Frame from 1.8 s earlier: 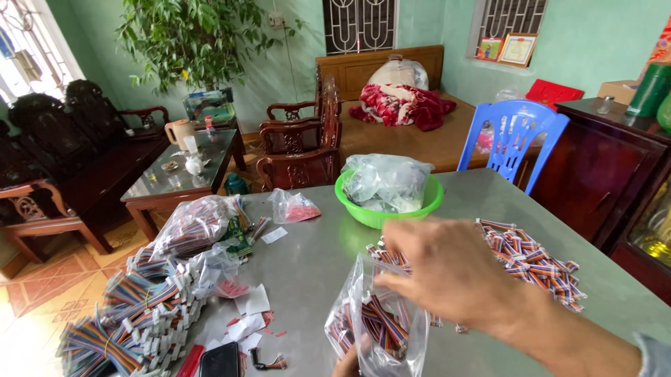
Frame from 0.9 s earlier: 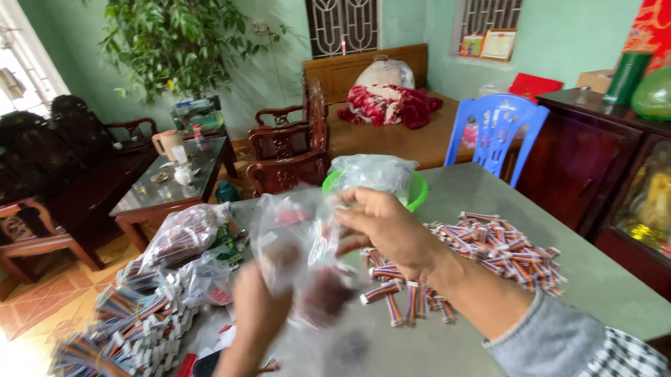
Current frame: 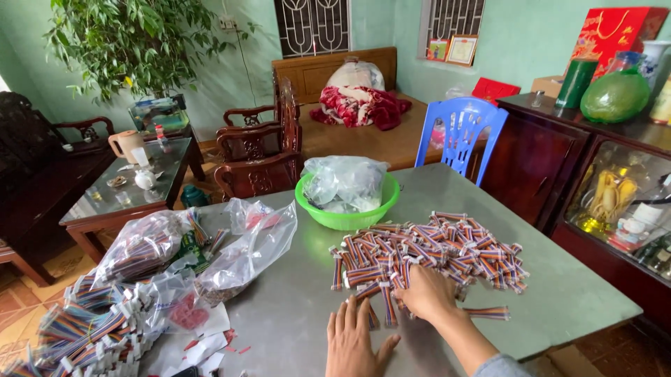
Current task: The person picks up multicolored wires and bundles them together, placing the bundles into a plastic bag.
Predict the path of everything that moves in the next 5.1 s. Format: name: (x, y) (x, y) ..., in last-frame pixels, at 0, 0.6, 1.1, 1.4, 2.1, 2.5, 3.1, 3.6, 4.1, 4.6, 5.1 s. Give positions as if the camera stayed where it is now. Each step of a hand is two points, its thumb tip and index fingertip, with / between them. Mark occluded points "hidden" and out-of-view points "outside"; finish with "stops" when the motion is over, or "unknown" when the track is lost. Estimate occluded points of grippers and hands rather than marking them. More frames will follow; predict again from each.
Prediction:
bundle of multicolored wires: (396, 294) (397, 284) (358, 291) (316, 274) (339, 328) (333, 291) (287, 304) (299, 299) (301, 299) (304, 290) (302, 290)
left hand: (396, 332)/(364, 297) (391, 282)/(383, 312) (353, 272)/(360, 277) (321, 270)/(328, 274) (352, 326)/(352, 337) (346, 283)/(352, 288) (286, 284)/(297, 305) (320, 293)/(316, 319) (320, 294)/(317, 317) (329, 287)/(327, 295) (312, 277)/(315, 285)
right hand: (393, 289)/(413, 293) (399, 294)/(405, 301) (377, 310)/(381, 320) (380, 293)/(383, 308) (377, 276)/(373, 280) (340, 297)/(335, 298) (340, 252)/(358, 264) (344, 272)/(361, 243) (362, 253)/(364, 255) (317, 289)/(313, 293) (316, 308)/(317, 299)

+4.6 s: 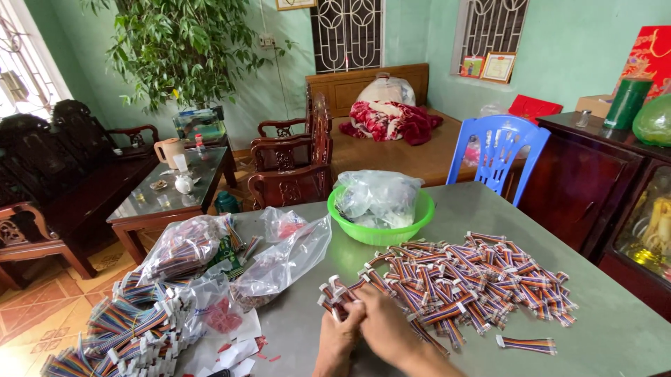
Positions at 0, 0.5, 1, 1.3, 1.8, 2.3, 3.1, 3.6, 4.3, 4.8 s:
bundle of multicolored wires: (339, 303) (336, 303) (338, 304) (335, 305) (340, 312) (330, 316) (330, 312) (330, 310) (341, 304) (333, 306)
left hand: (363, 302)/(360, 310) (346, 290)/(350, 299) (347, 291)/(352, 305) (347, 289)/(344, 314) (359, 317)/(354, 314) (350, 308)/(351, 319) (349, 301)/(349, 330) (344, 293)/(347, 289) (357, 300)/(356, 311) (340, 297)/(343, 306)
right hand: (352, 303)/(348, 307) (350, 322)/(351, 313) (353, 306)/(359, 322) (366, 301)/(362, 314) (362, 294)/(366, 295) (397, 303)/(417, 272) (400, 277)/(396, 276) (359, 312)/(355, 308) (356, 305)/(364, 294) (349, 321)/(343, 308)

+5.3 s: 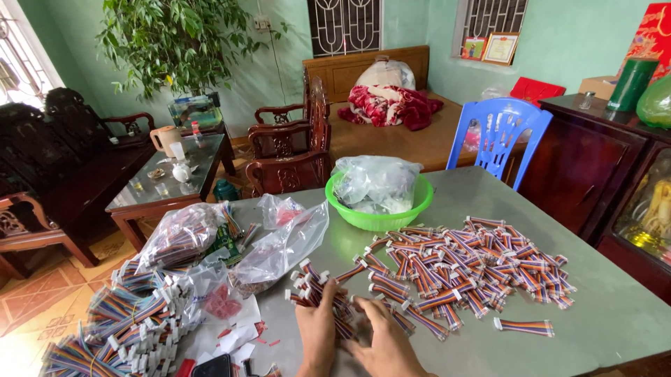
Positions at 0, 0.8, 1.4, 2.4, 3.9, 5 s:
bundle of multicolored wires: (321, 297) (317, 307) (318, 303) (319, 302) (304, 296) (318, 305)
left hand: (333, 282)/(342, 292) (335, 311)/(335, 305) (338, 295)/(332, 302) (340, 296)/(335, 297) (325, 285)/(321, 280) (331, 289)/(326, 285)
right hand: (350, 339)/(352, 301) (334, 303)/(340, 263) (384, 292)/(388, 280) (358, 280)/(377, 259) (324, 313)/(319, 294) (420, 287)/(437, 261)

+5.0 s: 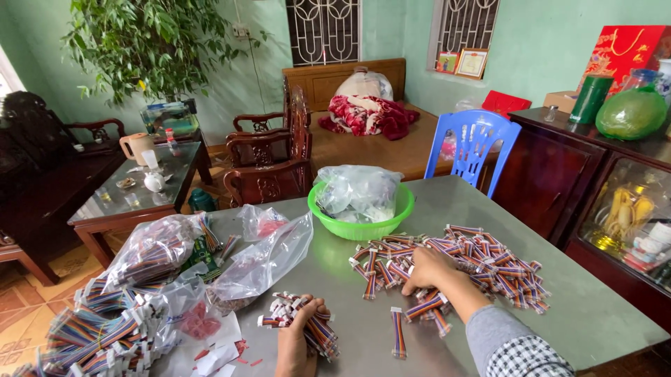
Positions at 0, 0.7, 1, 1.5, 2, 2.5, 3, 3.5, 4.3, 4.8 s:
bundle of multicolored wires: (301, 319) (302, 317) (312, 312) (309, 314) (295, 314) (296, 312) (285, 315) (293, 318) (297, 317) (301, 315)
left hand: (314, 302)/(309, 299) (329, 303)/(322, 299) (337, 297)/(332, 292) (317, 290)/(317, 286) (300, 291)/(300, 294) (299, 292)/(298, 293) (305, 304)/(304, 307) (308, 308)/(304, 307) (313, 302)/(311, 302) (315, 308)/(320, 306)
right hand: (403, 297)/(419, 270) (393, 250)/(399, 251) (350, 269)/(342, 259) (331, 315)/(321, 285) (367, 292)/(371, 301) (362, 286)/(363, 296) (344, 300)/(339, 296) (361, 324)/(362, 310) (319, 323)/(320, 322) (358, 284)/(362, 266)

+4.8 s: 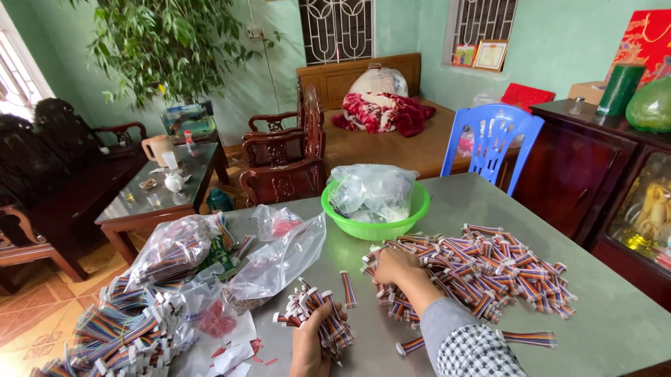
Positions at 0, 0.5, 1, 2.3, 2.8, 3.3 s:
left hand: (329, 308)/(334, 306) (338, 305)/(335, 302) (338, 297)/(335, 288) (333, 308)/(335, 302) (335, 310)/(337, 307) (336, 310)/(337, 308)
right hand: (373, 285)/(377, 266) (375, 266)/(381, 266) (343, 305)/(337, 297) (345, 319)/(339, 317) (406, 321)/(400, 298) (386, 263)/(401, 273)

